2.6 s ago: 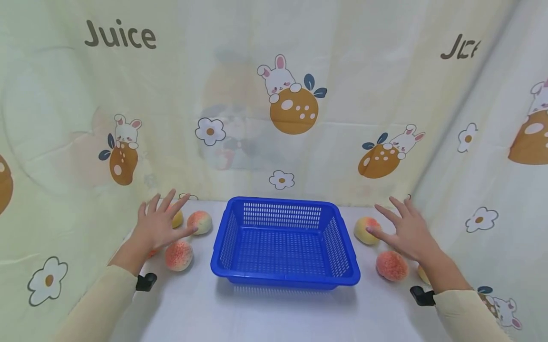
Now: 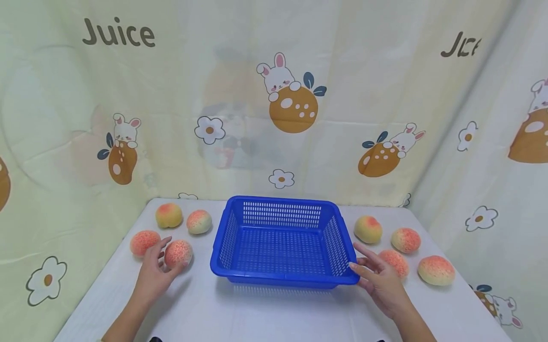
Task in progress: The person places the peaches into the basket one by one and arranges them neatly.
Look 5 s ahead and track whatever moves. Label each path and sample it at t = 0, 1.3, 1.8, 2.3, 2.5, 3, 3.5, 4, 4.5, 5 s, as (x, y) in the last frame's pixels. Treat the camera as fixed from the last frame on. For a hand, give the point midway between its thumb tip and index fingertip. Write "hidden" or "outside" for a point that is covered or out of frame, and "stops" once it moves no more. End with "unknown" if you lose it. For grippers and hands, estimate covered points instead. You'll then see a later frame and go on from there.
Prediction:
speckled pink and cream peach: (178, 254) (178, 254) (178, 254) (180, 253) (180, 252) (182, 246) (189, 236) (198, 226) (213, 220) (234, 215)
left hand: (191, 247) (192, 248) (192, 248) (194, 246) (194, 245) (196, 238) (201, 230) (209, 220) (225, 213) (246, 209)

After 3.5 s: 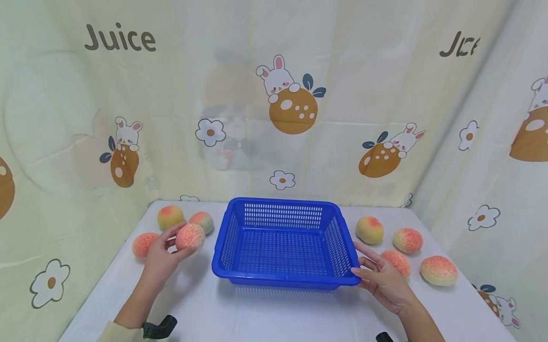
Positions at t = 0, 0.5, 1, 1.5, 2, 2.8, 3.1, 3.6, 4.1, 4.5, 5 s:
speckled pink and cream peach: (190, 237) (199, 227) (214, 222) (236, 216) (253, 209) (279, 207) (286, 209) (297, 211) (309, 217) (313, 222) (318, 228)
left hand: (203, 231) (210, 221) (226, 215) (247, 210) (263, 203) (290, 200) (296, 203) (307, 206) (318, 212) (322, 217) (326, 221)

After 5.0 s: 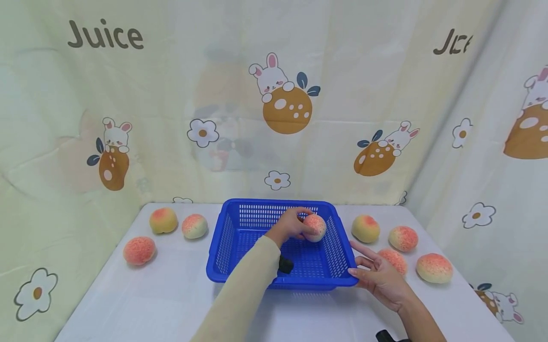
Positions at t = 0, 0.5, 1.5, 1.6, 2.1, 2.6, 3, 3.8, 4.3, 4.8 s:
left hand: (322, 221) (321, 223) (320, 223) (320, 223) (320, 223) (317, 222) (317, 216) (315, 212) (301, 209) (282, 218)

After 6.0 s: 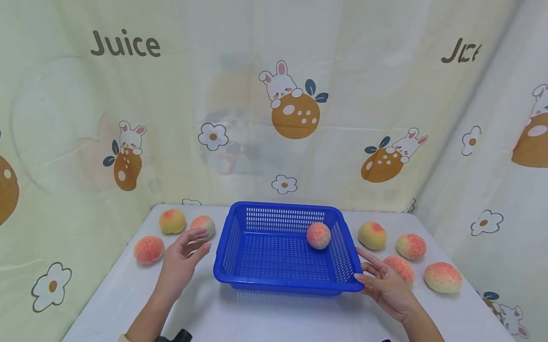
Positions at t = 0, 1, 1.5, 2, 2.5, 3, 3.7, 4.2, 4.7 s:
left hand: (221, 235) (173, 225) (164, 225) (161, 233) (163, 236) (164, 238) stops

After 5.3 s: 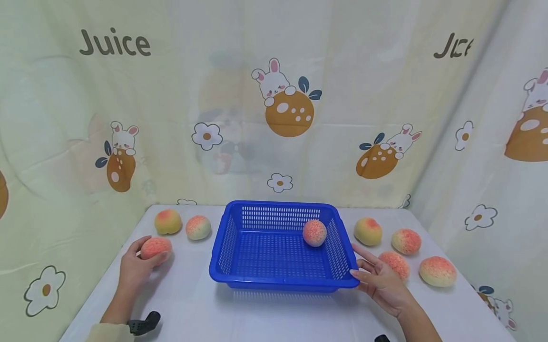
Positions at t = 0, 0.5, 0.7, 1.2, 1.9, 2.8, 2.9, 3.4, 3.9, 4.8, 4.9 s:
reddish pink peach: (156, 250) (162, 246) (164, 243) (171, 237) (183, 227) (200, 217) (202, 216) (214, 211) (226, 207) (252, 202) (255, 202)
left hand: (170, 242) (177, 238) (179, 234) (186, 228) (197, 217) (213, 209) (215, 208) (227, 202) (240, 199) (265, 196) (268, 196)

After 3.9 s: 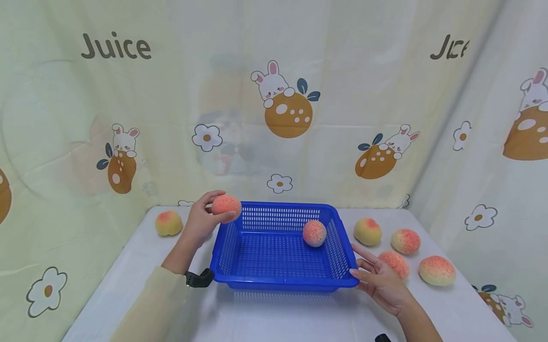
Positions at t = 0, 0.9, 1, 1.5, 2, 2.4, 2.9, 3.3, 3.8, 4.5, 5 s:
reddish pink peach: (226, 208) (252, 202) (255, 202) (267, 205) (274, 210) (277, 216) (279, 223) (280, 227) (279, 229) stops
left hand: (240, 200) (265, 196) (268, 196) (280, 199) (287, 204) (290, 211) (292, 218) (291, 221) (291, 224) stops

